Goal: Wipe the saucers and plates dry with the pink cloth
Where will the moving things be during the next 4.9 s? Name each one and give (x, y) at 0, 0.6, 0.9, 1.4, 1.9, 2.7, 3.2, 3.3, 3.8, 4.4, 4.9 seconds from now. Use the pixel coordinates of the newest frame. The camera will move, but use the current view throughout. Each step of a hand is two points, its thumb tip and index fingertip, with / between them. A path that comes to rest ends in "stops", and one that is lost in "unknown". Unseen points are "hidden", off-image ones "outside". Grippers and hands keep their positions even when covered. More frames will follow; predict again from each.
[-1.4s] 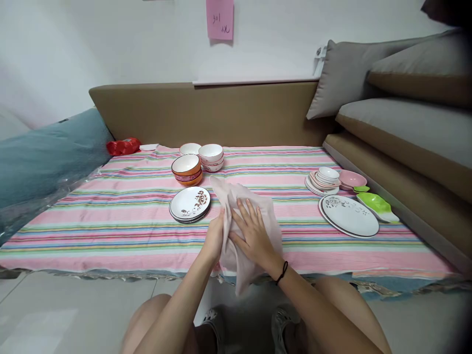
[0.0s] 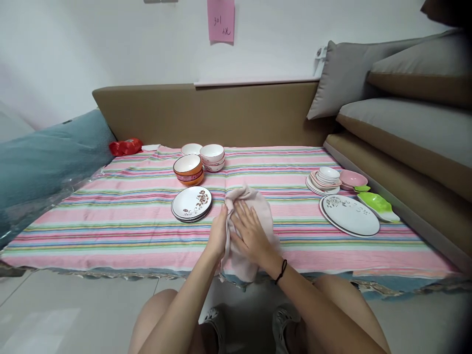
white floral plate with dark rim: (247, 224) (250, 223) (252, 227) (244, 231) (240, 238) (236, 212) (247, 258) (246, 264) (235, 208) (249, 256) (236, 202)
pink cloth: (249, 233) (251, 233) (256, 235) (250, 246) (256, 249) (254, 241) (269, 274) (274, 282) (252, 245) (276, 271) (257, 245)
left hand: (225, 203)/(235, 200) (226, 204)/(239, 205) (235, 207)/(246, 210) (234, 211)/(239, 213) (229, 209)/(234, 219) (212, 198)/(223, 199) (243, 220)/(248, 230) (245, 223)/(247, 235) (215, 200)/(224, 198) (246, 222)/(251, 231) (221, 202)/(227, 196)
right hand: (230, 231)/(226, 212) (242, 221)/(237, 216) (239, 227)/(233, 208) (257, 205)/(256, 209) (259, 211)/(262, 218) (259, 212)/(258, 211) (255, 219)/(251, 219) (250, 223)/(247, 225) (258, 216)/(257, 215) (255, 221)/(256, 225) (260, 213)/(259, 215)

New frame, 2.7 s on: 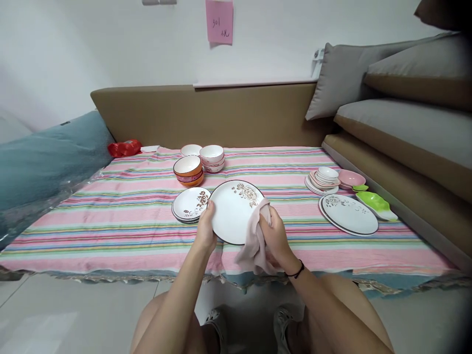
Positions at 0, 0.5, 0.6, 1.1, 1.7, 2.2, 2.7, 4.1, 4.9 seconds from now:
white floral plate with dark rim: (237, 212) (250, 258) (249, 264) (236, 208) (251, 256) (237, 203) (250, 252) (252, 258) (254, 211)
pink cloth: (256, 241) (272, 273) (276, 281) (254, 244) (278, 270) (259, 245) (268, 268) (278, 277) (280, 238)
left hand: (214, 198)/(224, 199) (245, 220)/(249, 230) (247, 223)/(249, 235) (217, 200)/(225, 198) (248, 222)/(252, 231) (222, 202)/(228, 196) (247, 222)/(249, 228) (248, 224)/(250, 234) (225, 198)/(241, 208)
right hand: (260, 212)/(260, 211) (257, 219)/(253, 219) (252, 223)/(249, 225) (260, 216)/(258, 215) (256, 221)/(258, 225) (261, 213)/(261, 215) (268, 222)/(275, 228) (257, 222)/(266, 230) (275, 202)/(270, 199)

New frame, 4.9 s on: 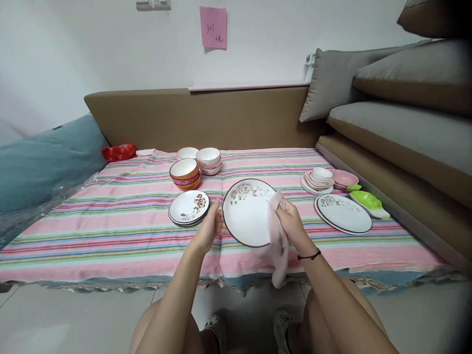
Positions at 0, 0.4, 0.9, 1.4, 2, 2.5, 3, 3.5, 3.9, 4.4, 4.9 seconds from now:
white floral plate with dark rim: (251, 212) (246, 247) (234, 214) (247, 251) (240, 227) (252, 239) (253, 241) (237, 221) (247, 246) (249, 250) (249, 252)
pink cloth: (278, 239) (281, 248) (252, 248) (274, 260) (263, 252) (255, 244) (258, 257) (251, 252) (262, 255) (262, 250) (260, 257)
left hand: (223, 201)/(239, 210) (240, 218)/(234, 230) (212, 205)/(217, 206) (241, 219)/(231, 234) (226, 209)/(227, 217) (235, 209)/(226, 229) (244, 215)/(230, 231) (213, 207)/(211, 224) (242, 216)/(227, 232) (245, 219)/(235, 235) (254, 229)/(238, 236)
right hand: (272, 204)/(268, 201) (258, 216)/(260, 225) (253, 219)/(252, 212) (257, 217)/(265, 226) (264, 213)/(260, 213) (246, 222)/(241, 206) (252, 214)/(251, 211) (260, 212)/(263, 219) (259, 216)/(257, 219) (252, 220)/(247, 206) (254, 222)/(248, 222)

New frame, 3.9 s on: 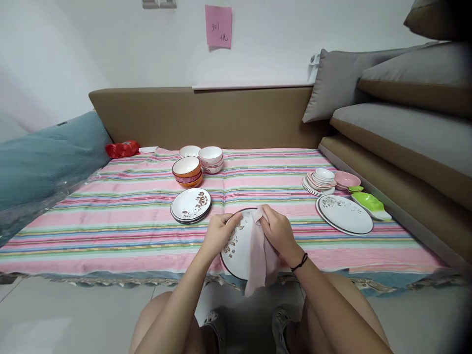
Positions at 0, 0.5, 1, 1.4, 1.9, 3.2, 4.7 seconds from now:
white floral plate with dark rim: (248, 244) (249, 247) (249, 249) (250, 254) (247, 244) (256, 240) (258, 235)
pink cloth: (262, 253) (263, 248) (260, 255) (260, 258) (256, 244) (264, 239) (263, 237)
left hand: (244, 214)/(229, 229) (246, 217)/(236, 232) (255, 227)/(239, 234) (259, 233)/(245, 237) (242, 216)/(234, 228) (249, 219)/(246, 202) (241, 213)/(241, 220)
right hand: (260, 215)/(258, 217) (253, 218)/(249, 204) (255, 220)/(249, 219) (258, 217)/(250, 216) (252, 218)/(246, 207) (253, 220)/(259, 227) (266, 210)/(273, 220)

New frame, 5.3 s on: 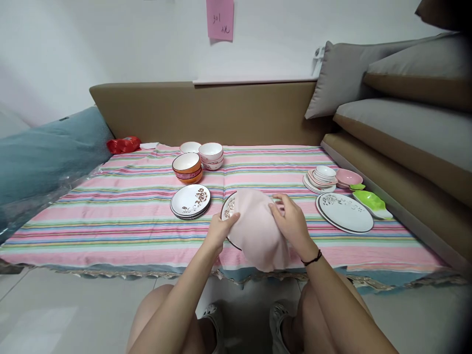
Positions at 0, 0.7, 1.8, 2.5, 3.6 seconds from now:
white floral plate with dark rim: (249, 221) (253, 219) (247, 247) (239, 224) (241, 212)
pink cloth: (260, 229) (257, 222) (268, 233) (262, 225) (252, 223)
left hand: (242, 213)/(238, 210) (235, 201)/(242, 210) (236, 213)/(241, 225) (223, 200)/(231, 207) (239, 211)/(234, 207)
right hand: (271, 203)/(269, 199) (237, 226)/(233, 205) (252, 214)/(251, 219) (254, 205)/(254, 207) (237, 219)/(235, 202)

